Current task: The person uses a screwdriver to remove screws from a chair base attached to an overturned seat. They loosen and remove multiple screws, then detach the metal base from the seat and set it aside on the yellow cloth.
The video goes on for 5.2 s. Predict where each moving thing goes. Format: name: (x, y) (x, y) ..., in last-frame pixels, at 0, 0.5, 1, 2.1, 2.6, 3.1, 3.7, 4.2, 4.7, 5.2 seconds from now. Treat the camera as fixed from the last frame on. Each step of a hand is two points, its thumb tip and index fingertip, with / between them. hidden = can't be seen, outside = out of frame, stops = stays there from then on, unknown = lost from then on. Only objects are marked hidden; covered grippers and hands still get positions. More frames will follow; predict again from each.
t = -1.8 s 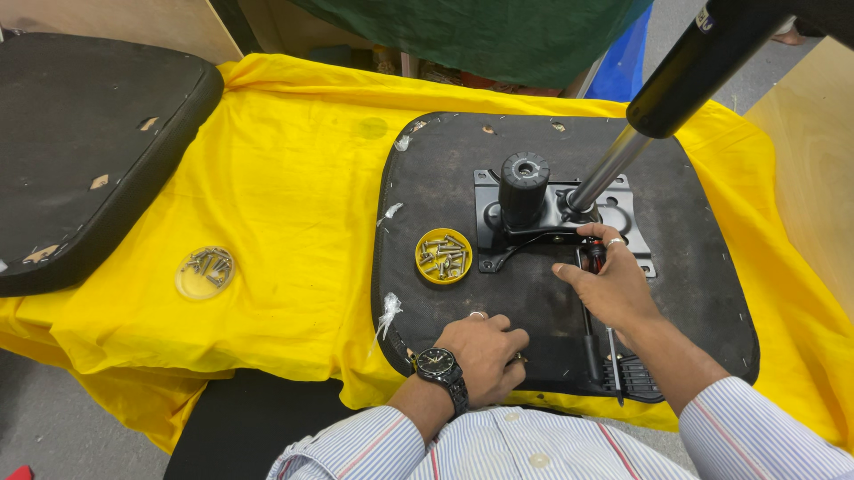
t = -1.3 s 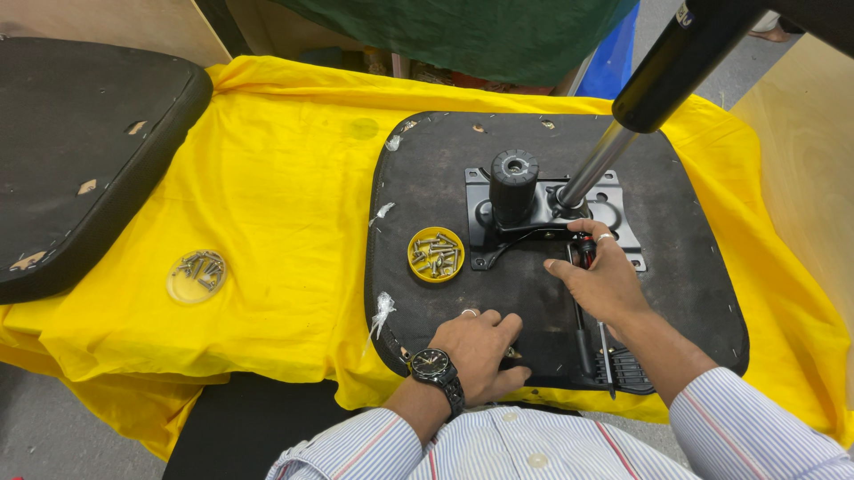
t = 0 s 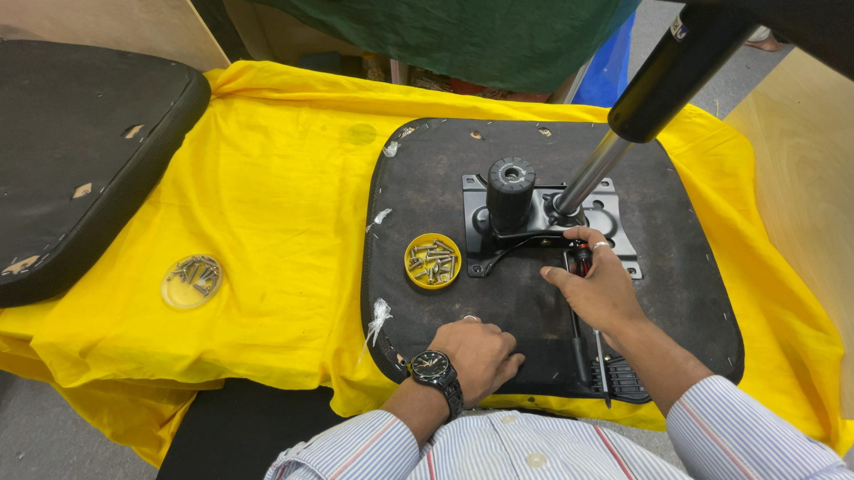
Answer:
red and black screwdriver: (587, 284) (588, 284) (588, 284) (566, 277) (558, 279) stops
left hand: (522, 359)/(499, 362) (511, 368)/(498, 361) (516, 378)/(491, 354) (526, 374)/(489, 361) (524, 364)/(494, 364) (520, 361)/(497, 360) (521, 360)/(496, 365) (519, 364)/(493, 367) (511, 366)/(497, 351) (525, 378)/(490, 359)
right hand: (546, 274)/(568, 238) (548, 273)/(568, 239) (548, 274)/(567, 241) (543, 285)/(554, 258) (534, 290)/(545, 262) stops

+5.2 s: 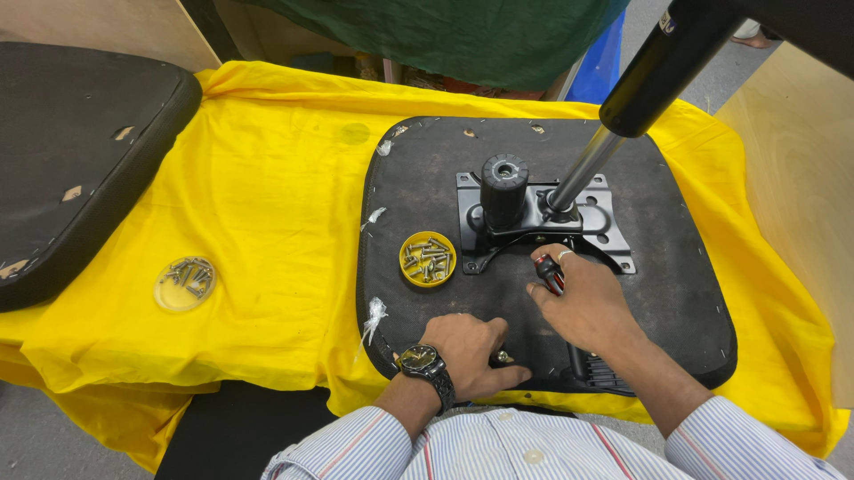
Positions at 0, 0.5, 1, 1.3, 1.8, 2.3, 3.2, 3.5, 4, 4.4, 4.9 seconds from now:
red and black screwdriver: (552, 277) (552, 277) (552, 276) (550, 274) (551, 274) (552, 272) (597, 313) (596, 315) (599, 310) (632, 306) (659, 332)
yellow round container of screws: (427, 259) (427, 259) (427, 259) (427, 259) (427, 259) (427, 259) (434, 248) (450, 273) (441, 281) (454, 294) (466, 306)
left hand: (521, 376)/(487, 358) (524, 359)/(493, 367) (521, 358)/(493, 361) (513, 370)/(493, 346) (490, 368)/(510, 344) (488, 316)/(484, 311) (456, 274)/(415, 221) (470, 301)/(436, 249) (460, 312)/(429, 252) (467, 324)/(432, 259) (484, 330)/(436, 276)
right hand: (533, 290)/(541, 264) (532, 288)/(540, 262) (533, 288)/(540, 262) (531, 287)/(537, 261) (530, 283)/(540, 254) (527, 283)/(538, 253) (548, 267)/(557, 258) (546, 263)/(554, 259) (551, 258)/(559, 257) (599, 251)/(606, 236) (612, 287)/(613, 265)

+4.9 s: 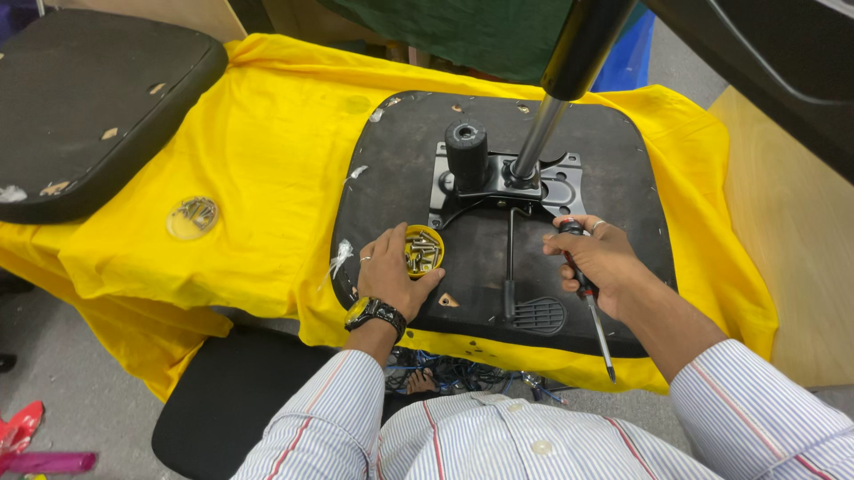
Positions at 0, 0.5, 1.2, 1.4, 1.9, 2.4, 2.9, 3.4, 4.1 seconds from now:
red and black screwdriver: (586, 287) (566, 297) (526, 229) (528, 226) (537, 233) (523, 204) (473, 208) (463, 243) (445, 258)
yellow round container of screws: (420, 251) (419, 251) (411, 231) (410, 229) (416, 231) (399, 228) (298, 227) (271, 235) (245, 227)
left hand: (438, 277)/(401, 226) (444, 277)/(401, 226) (427, 273)/(407, 215) (421, 273)/(406, 215) (427, 273)/(414, 215) (417, 265)/(390, 213) (329, 248)/(284, 218) (301, 252)/(254, 228) (278, 241)/(227, 221)
right hand: (547, 242)/(555, 227) (518, 253)/(523, 247) (496, 237)/(523, 224) (502, 237)/(528, 226) (503, 230)/(527, 225) (498, 209)/(520, 195) (451, 220)/(467, 202) (441, 218)/(453, 193) (428, 233)/(449, 206)

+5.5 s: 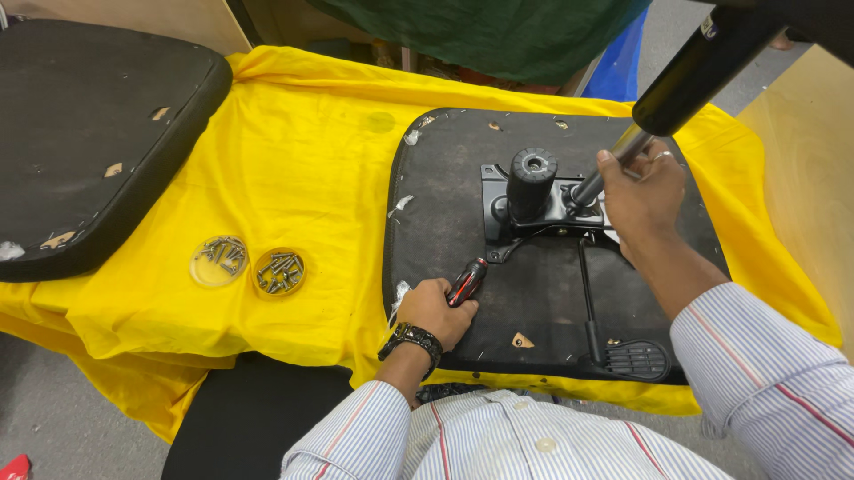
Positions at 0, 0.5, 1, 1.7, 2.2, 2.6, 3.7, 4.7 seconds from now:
red and black screwdriver: (466, 284) (462, 281) (462, 287) (461, 290) (548, 316) (623, 330) (696, 316) (696, 319)
metal chair base with gas lift column: (563, 209) (561, 207) (570, 186) (572, 173) stops
left hand: (473, 306)/(456, 310) (475, 298)/(455, 310) (475, 303)/(454, 311) (471, 305)/(452, 315) (547, 344)/(536, 325) (614, 355)/(608, 319) (598, 378)/(583, 354) (603, 357)/(590, 347)
right hand: (603, 158)/(620, 147) (592, 164)/(615, 148) (601, 140)/(631, 118) (612, 187)/(627, 171) (650, 265)/(660, 265) (651, 295)/(658, 282) (695, 321)/(713, 271) (693, 328)/(719, 265)

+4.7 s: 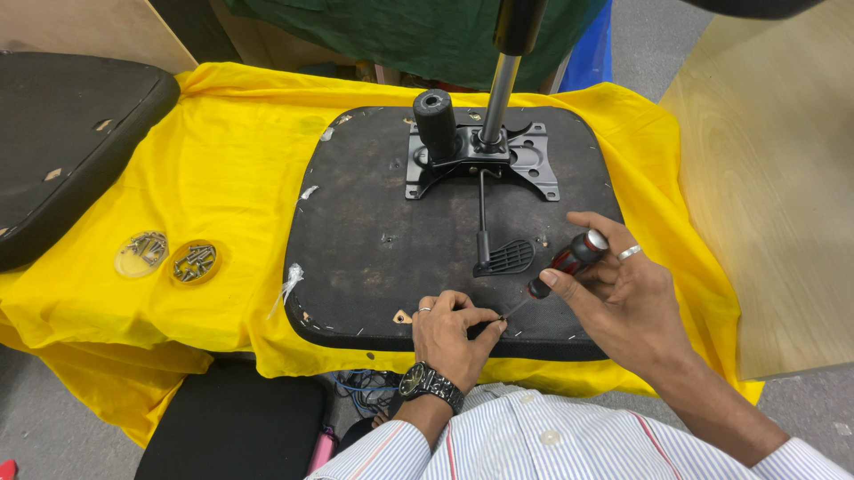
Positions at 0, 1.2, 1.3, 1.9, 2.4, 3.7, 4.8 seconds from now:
red and black screwdriver: (556, 271) (528, 265) (528, 263) (519, 258) stops
right hand: (551, 279)/(576, 218) (523, 264)/(538, 219) (518, 270)/(536, 220) (513, 268)/(516, 220) (516, 261)/(518, 214) stops

